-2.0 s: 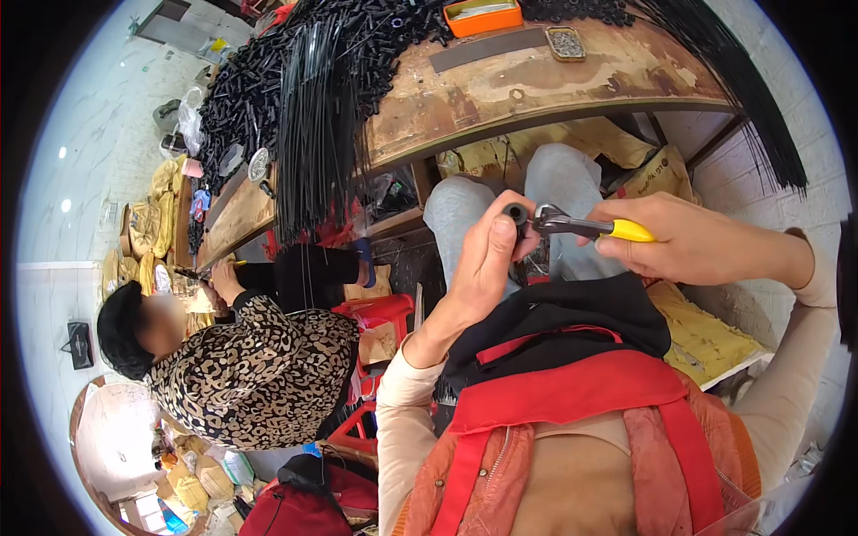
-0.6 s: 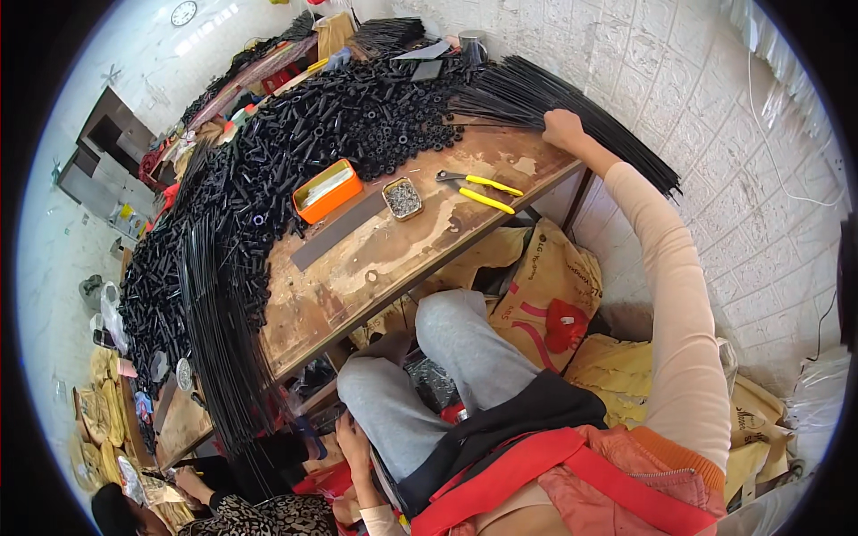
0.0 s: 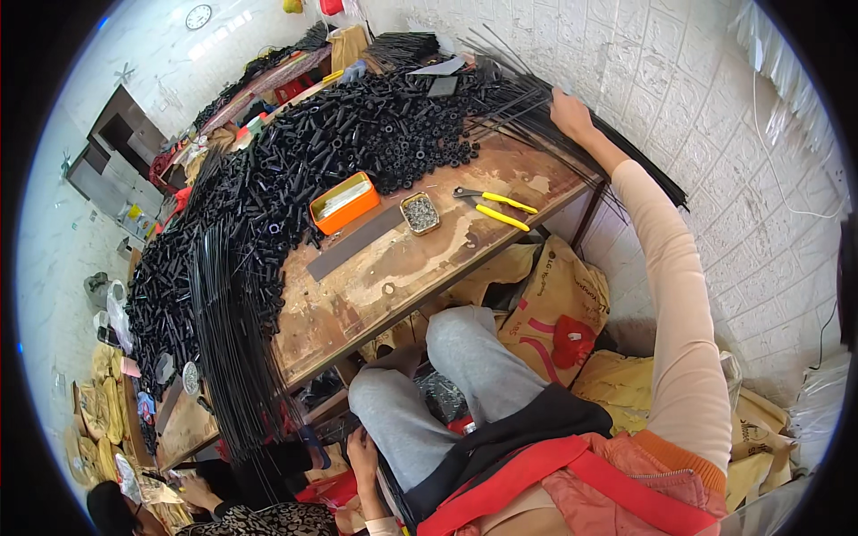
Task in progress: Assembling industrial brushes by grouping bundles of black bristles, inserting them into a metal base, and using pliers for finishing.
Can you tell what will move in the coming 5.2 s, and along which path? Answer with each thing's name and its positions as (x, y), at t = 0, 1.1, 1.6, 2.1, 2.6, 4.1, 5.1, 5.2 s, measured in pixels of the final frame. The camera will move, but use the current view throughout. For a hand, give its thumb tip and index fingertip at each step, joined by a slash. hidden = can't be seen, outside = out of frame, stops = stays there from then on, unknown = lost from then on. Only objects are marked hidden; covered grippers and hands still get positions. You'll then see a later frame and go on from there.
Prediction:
bundle of thin black rods: (556, 107) (285, 390) (309, 436) (339, 426) (361, 403) (379, 339) (345, 269) (343, 267)
left hand: (368, 436)/(363, 426) (314, 406)/(332, 393) (309, 440)/(331, 413) (355, 430)/(360, 407) (365, 433)/(391, 392) (329, 306)/(373, 290) (363, 324)/(358, 298) (366, 325)/(360, 298)
right hand: (547, 108)/(555, 105) (266, 314)/(286, 333) (290, 421)/(315, 423) (336, 419)/(374, 415) (494, 101)/(475, 102) (420, 405)/(407, 401) (355, 219)/(350, 219) (349, 199)/(349, 199)

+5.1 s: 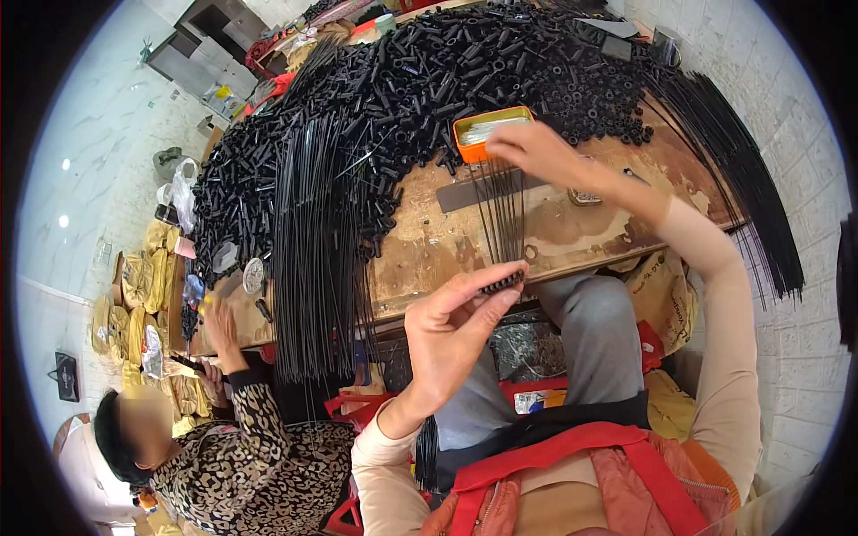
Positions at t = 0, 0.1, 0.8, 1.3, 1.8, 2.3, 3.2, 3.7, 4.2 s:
bundle of thin black rods: (504, 225) (503, 223) (496, 269) (496, 280) (496, 279) (500, 285) (502, 234) hidden hidden
thin silver wire: hidden hidden (513, 232) (506, 241) (515, 246) (505, 265) (521, 318) hidden hidden
left hand: (503, 297)/(510, 266) (508, 301)/(514, 268) (496, 257)/(492, 228) (490, 257)/(489, 233) (496, 266)/(497, 235) (503, 274)/(508, 240) (521, 300)/(528, 249) unknown
right hand: (501, 157)/(494, 154) (493, 131)/(492, 130) (567, 245)/(519, 223) (572, 257)/(509, 238) (576, 252)/(551, 235) (576, 271)/(540, 250) (497, 127)/(497, 127) (532, 167)/(511, 156) (528, 167)/(510, 157)

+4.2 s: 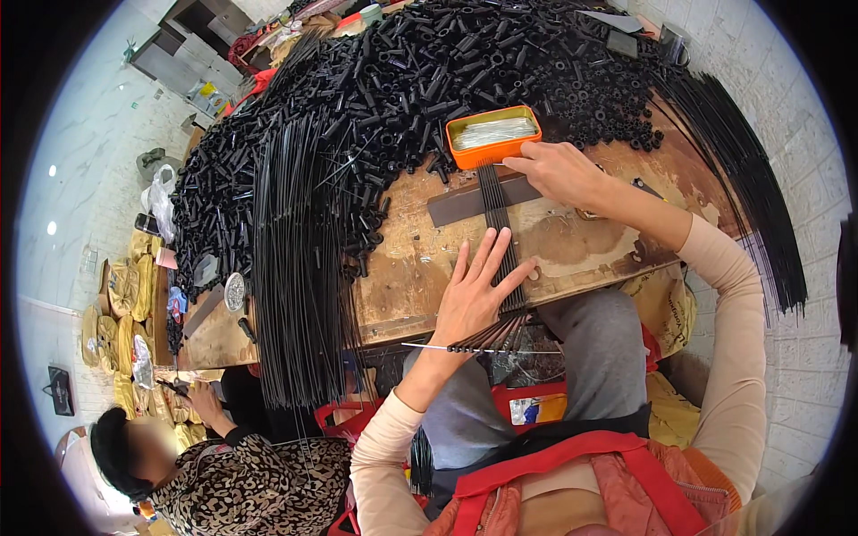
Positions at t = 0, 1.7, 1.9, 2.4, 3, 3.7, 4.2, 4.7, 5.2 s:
bundle of thin black rods: hidden (501, 248) (517, 315) (515, 324) hidden hidden (514, 326) (511, 288) (547, 396)
thin silver wire: hidden (521, 324) (522, 467) (516, 485) hidden hidden (509, 488) (519, 365) hidden
right hand: (533, 172)/(513, 161) (493, 152)/(490, 145) (502, 127)/(501, 126) (518, 174)/(507, 171) (517, 180)/(497, 175) (496, 177)/(491, 172) (508, 176)/(501, 168) (520, 369)/(498, 351) outside/(507, 519)

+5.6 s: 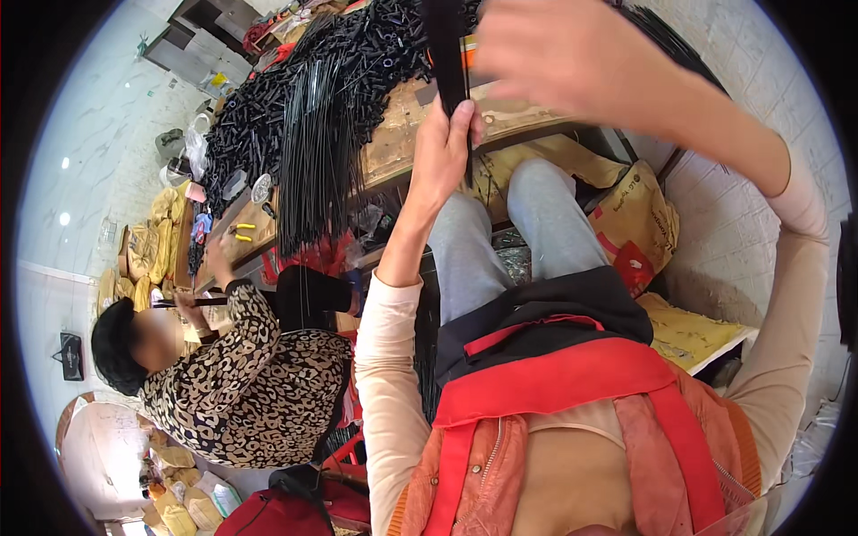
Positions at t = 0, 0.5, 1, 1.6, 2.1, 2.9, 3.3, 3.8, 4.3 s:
bundle of thin black rods: (452, 80) (478, 129) (495, 166) (490, 195) (492, 219) (508, 198) (504, 201) (548, 279) (543, 286)
thin silver wire: hidden hidden hidden (516, 284) (485, 254) (417, 190) hidden hidden hidden
thin silver wire: hidden hidden hidden hidden (460, 217) hidden hidden (477, 206) (474, 213)
left hand: (467, 106)/(470, 117) (435, 98)/(432, 61) (511, 257)/(502, 230) (519, 272)/(524, 264) (394, 155)/(400, 148) (415, 190)/(419, 179) (437, 113)/(429, 95) (441, 205)/(425, 165) (434, 224)/(441, 232)
right hand: (459, 90)/(466, 63) (422, 8)/(437, 14) (495, 179)/(490, 190) (477, 193)/(475, 202) (475, 208)/(468, 212) (487, 134)/(476, 144) (499, 179)/(482, 175) (516, 233)/(508, 235) (514, 240)/(506, 243)

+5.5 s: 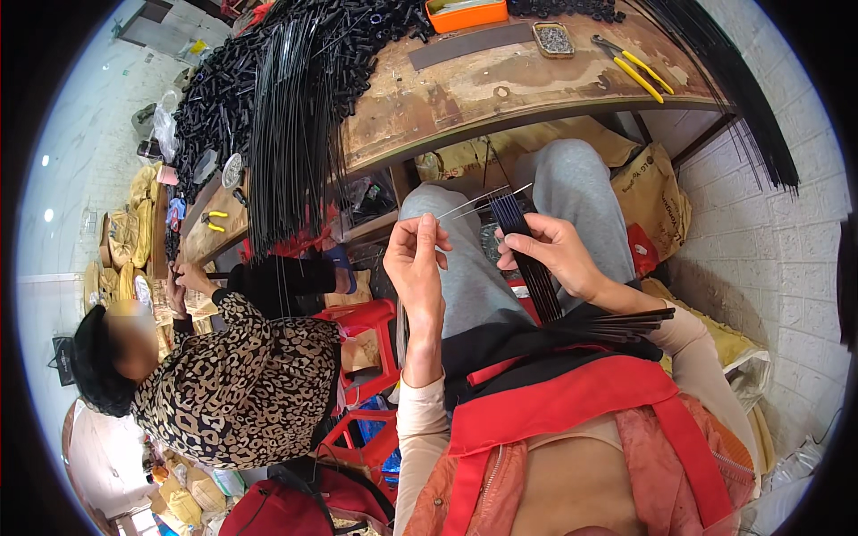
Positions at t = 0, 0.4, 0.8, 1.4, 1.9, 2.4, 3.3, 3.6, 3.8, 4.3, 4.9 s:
bundle of thin black rods: (542, 288) (542, 286) (535, 248) (539, 248) (546, 265) (552, 306) (553, 311) (546, 304) (537, 301) (524, 292) (526, 299)
thin silver wire: (488, 204) (498, 200) (503, 185) (506, 178) (504, 191) (501, 208) (511, 212) (503, 208) (495, 204) (483, 198) (481, 203)
thin silver wire: (473, 201) (485, 197) (495, 179) (498, 174) (497, 187) (496, 205) (507, 207) (499, 204) (491, 199) (479, 193) (478, 198)
short black plastic hub: hidden hidden hidden hidden (408, 38) (432, 182) (466, 209) (463, 206) (456, 202) stops
long black plastic sleeve: hidden hidden hidden hidden (393, 50) (426, 221) (449, 248) (445, 246) (439, 241) (429, 241) (437, 250)
left hand: (425, 218)/(434, 227) (442, 197)/(449, 191) (373, 55)/(371, 49) (406, 41)/(413, 36) (411, 50)/(402, 46) (441, 184)/(438, 186) (462, 220)/(467, 210) (459, 216)/(466, 205) (452, 212)/(463, 202) (445, 215)/(452, 202) (453, 223)/(457, 203)
right hand: (511, 238)/(500, 237) (514, 235)/(505, 235) (517, 216)/(508, 217) (514, 206)/(505, 210) (515, 220)/(508, 222) (516, 251)/(512, 253) (517, 260)/(514, 256) (509, 256)/(504, 249) (499, 250)/(494, 243) (485, 247)/(483, 240) (488, 237)/(483, 237)

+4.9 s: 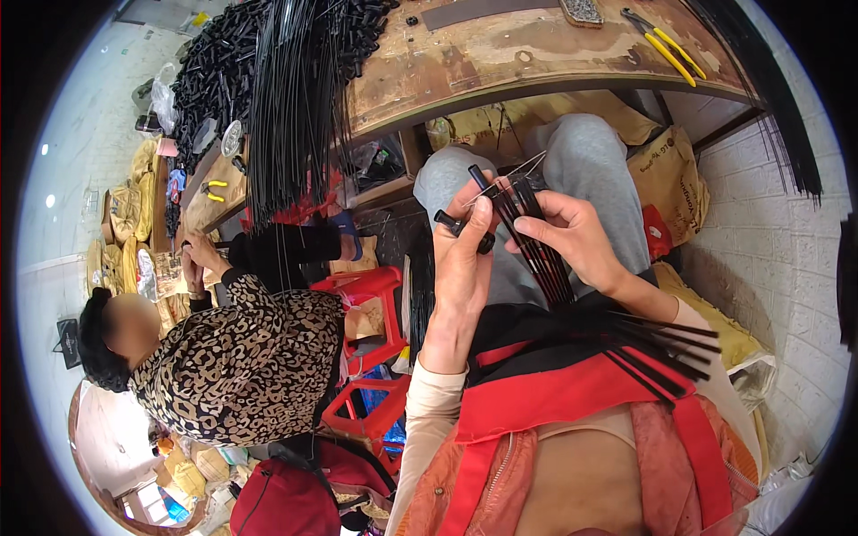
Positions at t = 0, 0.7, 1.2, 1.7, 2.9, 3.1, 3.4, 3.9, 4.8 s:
bundle of thin black rods: (558, 292) (563, 295) (566, 305) (565, 314) (575, 315) (574, 313) (574, 317) (573, 313) (566, 310)
thin silver wire: (515, 181) (525, 178) (526, 183) (528, 184) (541, 179) (540, 175) (537, 174) (534, 172) (522, 174)
thin silver wire: (511, 174) (520, 174) (520, 179) (520, 184) (534, 182) (533, 178) (529, 176) (525, 172) (516, 173)
short black plastic hub: (480, 178) (489, 179) (493, 187) (496, 187) (512, 192) (511, 188) (509, 185) (508, 182) (494, 190)
long black plastic sleeve: (463, 230) (476, 231) (479, 239) (456, 169) (489, 159) (487, 155) (485, 148) (487, 150) (474, 161)
left hand: (483, 202)/(486, 178) (485, 202)/(508, 189) (490, 210)/(510, 195) (454, 131)/(476, 104) (498, 171)/(492, 153) (499, 163)/(494, 147) (494, 162)/(484, 144) (493, 163)/(492, 140) (497, 203)/(443, 152)
right hand: (521, 220)/(514, 218) (530, 224)/(519, 218) (529, 227)/(516, 225) (532, 233)/(513, 221) (542, 234)/(527, 224) (540, 229)/(526, 220) (538, 226)/(522, 216) (536, 220)/(520, 213) (525, 223)/(504, 209)

